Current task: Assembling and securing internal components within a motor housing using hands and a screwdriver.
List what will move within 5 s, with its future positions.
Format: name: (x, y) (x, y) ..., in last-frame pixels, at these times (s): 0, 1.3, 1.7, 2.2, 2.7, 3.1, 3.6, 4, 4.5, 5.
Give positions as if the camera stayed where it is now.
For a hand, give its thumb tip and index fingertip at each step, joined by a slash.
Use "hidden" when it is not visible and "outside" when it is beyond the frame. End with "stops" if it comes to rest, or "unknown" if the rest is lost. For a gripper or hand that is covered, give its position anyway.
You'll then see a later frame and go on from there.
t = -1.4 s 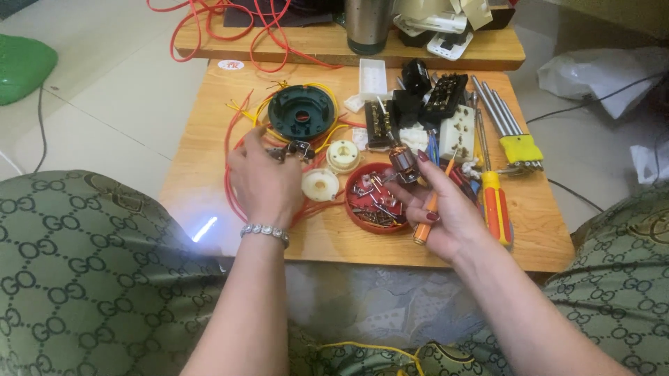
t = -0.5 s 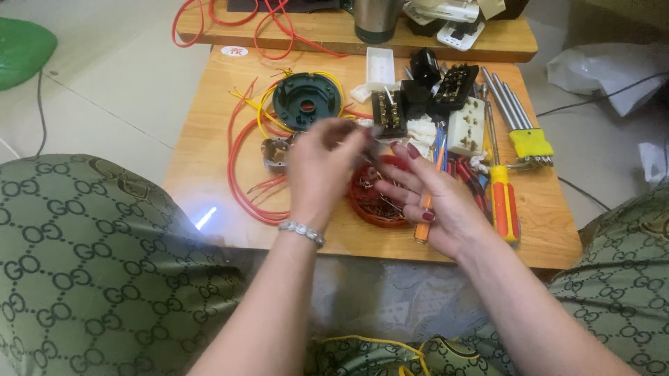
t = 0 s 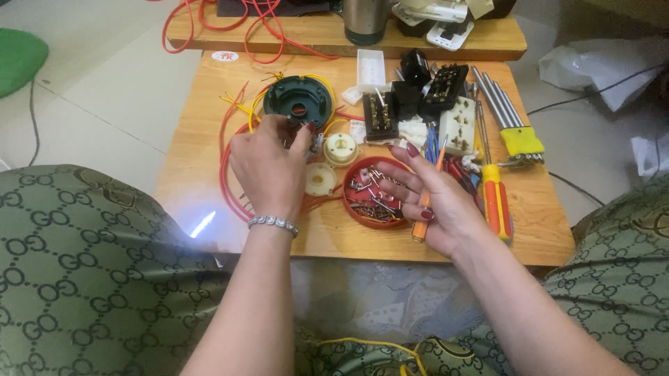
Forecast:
small orange screwdriver: (428, 195) (433, 191) (435, 190) (440, 192) (451, 186) (454, 182) (436, 173) (408, 176) (389, 183) (406, 182)
cream round lamp socket insert: (340, 149) (340, 149) (340, 149) (340, 149) (340, 149) (345, 148) (344, 149) (343, 149) (340, 141) (334, 131)
left hand: (303, 129)/(294, 128) (307, 144)/(296, 136) (310, 140)/(297, 129) (302, 148)/(298, 131) (309, 139)/(305, 125) (352, 158)/(332, 138) (349, 162)/(337, 133) (349, 162)/(333, 136) (351, 151)/(329, 130) (352, 136)/(325, 120)
right hand: (412, 147)/(395, 152) (418, 145)/(401, 149) (421, 144)/(404, 149) (418, 155)/(408, 152) (426, 160)/(421, 145) (425, 168)/(419, 153) (412, 184)/(405, 170) (395, 190)/(384, 168) (386, 193)/(373, 191) (398, 196)/(381, 191)

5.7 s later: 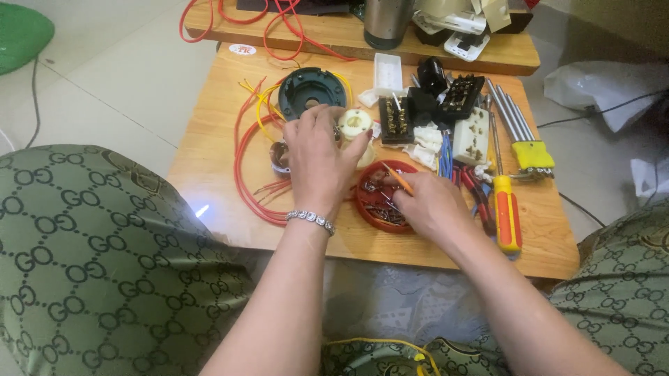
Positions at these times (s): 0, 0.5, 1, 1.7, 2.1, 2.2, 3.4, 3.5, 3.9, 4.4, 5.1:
small orange screwdriver: (401, 182) (421, 171) (428, 173) (423, 166) (415, 171) (412, 178) (407, 179) (409, 179) (400, 181) (395, 181) (408, 187)
cream round lamp socket insert: (355, 124) (359, 126) (360, 129) (359, 130) (355, 128) (353, 128) (357, 149) (360, 149) (355, 149) (358, 152) (361, 149)
left hand: (366, 135)/(343, 112) (372, 135)/(345, 113) (372, 138)/(347, 114) (369, 139)/(344, 114) (369, 138)/(342, 116) (368, 136)/(341, 117) (365, 163)/(357, 128) (364, 166)/(358, 128) (362, 169)/(360, 131) (371, 168)/(358, 141) (371, 159)/(361, 131)
right hand: (400, 198)/(386, 193) (415, 182)/(397, 176) (408, 194)/(405, 187) (406, 179)/(406, 181) (400, 185)/(394, 181) (399, 193)/(390, 191) (393, 192)/(389, 187) (400, 192)/(393, 175) (408, 199)/(397, 177) (403, 194)/(394, 179) (407, 176)/(402, 183)

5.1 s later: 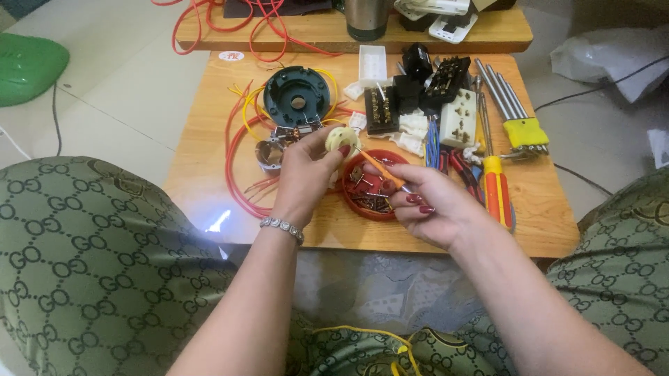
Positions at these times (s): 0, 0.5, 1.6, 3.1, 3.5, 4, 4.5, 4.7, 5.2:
left hand: (351, 151)/(342, 125) (352, 154)/(344, 128) (345, 161)/(345, 133) (345, 164)/(350, 135) (345, 162)/(353, 135) (344, 163)/(352, 135) (346, 160)/(349, 134) (345, 158)/(346, 132) (347, 156)/(346, 129)
right hand: (387, 165)/(385, 172) (385, 174)/(391, 176) (394, 187)/(378, 165) (386, 186)/(384, 169) (396, 188)/(386, 166) (399, 188)/(387, 170) (399, 186)/(390, 169) (395, 182)/(389, 166) (395, 175)/(387, 168)

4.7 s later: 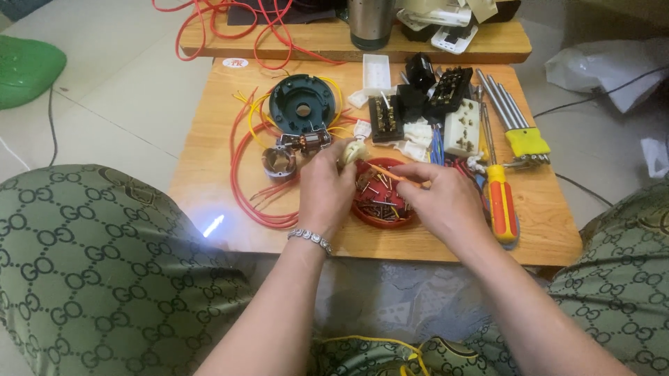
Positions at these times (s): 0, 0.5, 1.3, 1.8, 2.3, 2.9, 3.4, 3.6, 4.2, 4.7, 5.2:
small orange screwdriver: (396, 178) (388, 176) (387, 176) (387, 177) (395, 180) (386, 161) (387, 162) (387, 163) (399, 176) (389, 170) (388, 171)
left hand: (352, 167)/(353, 141) (354, 164)/(353, 138) (353, 166)/(354, 140) (352, 167)/(355, 140) (351, 168)/(357, 141) (357, 149)/(350, 138) (362, 155)/(351, 140) (362, 154)/(351, 140) (362, 157)/(354, 140) (363, 159)/(355, 144) (356, 161)/(351, 144)
right hand: (401, 191)/(395, 175) (401, 184)/(392, 176) (401, 187)/(387, 174) (402, 193)/(388, 175) (403, 194)/(394, 176) (402, 177)/(390, 163) (403, 178)/(391, 164) (402, 176)/(391, 165) (400, 173)/(396, 171) (403, 181)/(396, 169) (405, 181)/(390, 170)

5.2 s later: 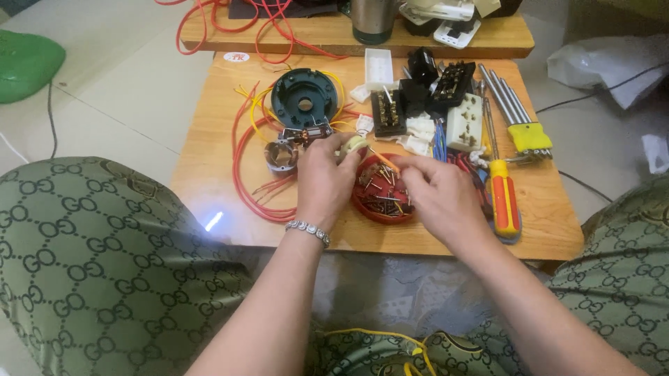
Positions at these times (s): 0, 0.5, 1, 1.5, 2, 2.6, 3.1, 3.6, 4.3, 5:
small orange screwdriver: (390, 165) (391, 167) (388, 167) (394, 173) (396, 170) (393, 171) (391, 171) (387, 172) (400, 177) (403, 177)
right hand: (408, 175)/(392, 164) (398, 183)/(397, 168) (401, 179)/(394, 163) (406, 179)/(397, 182) (406, 189)/(398, 170) (407, 180)/(392, 178) (410, 182)/(395, 174) (404, 186)/(394, 174) (400, 195)/(394, 171) (407, 194)/(402, 173)

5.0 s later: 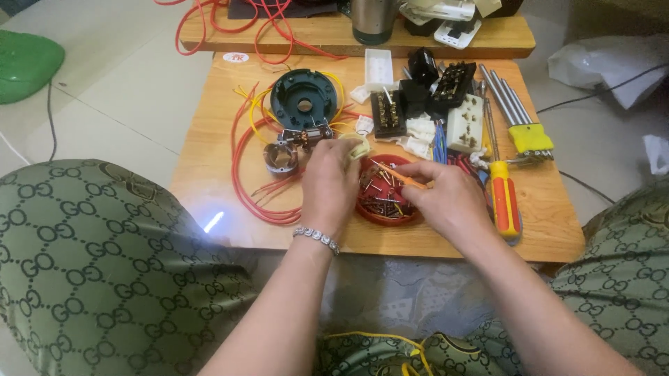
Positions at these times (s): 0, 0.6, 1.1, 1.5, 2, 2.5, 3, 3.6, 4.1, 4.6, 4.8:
small orange screwdriver: (402, 179) (402, 176) (402, 169) (405, 185) (408, 183) (396, 161) (386, 162) (388, 167) (388, 167) (388, 173) (390, 173)
cream round lamp socket insert: (359, 149) (361, 151) (352, 148) (341, 141) (337, 142) (347, 143) (354, 146) stops
left hand: (356, 163)/(356, 143) (357, 165)/(359, 143) (357, 152)/(344, 135) (349, 141)/(337, 132) (347, 148)/(333, 129) (356, 152)/(342, 132) (361, 155)/(351, 136) (361, 158)/(356, 136) (356, 161)/(354, 136) (348, 163)/(353, 139) (349, 164)/(353, 140)
right hand: (407, 196)/(402, 174) (403, 192)/(400, 174) (405, 188)/(404, 168) (404, 194)/(395, 181) (406, 189)/(398, 177) (404, 179)/(399, 162) (399, 178)/(392, 165) (401, 181)/(395, 165) (404, 180)/(391, 164) (399, 190)/(389, 160) (394, 188)/(390, 168)

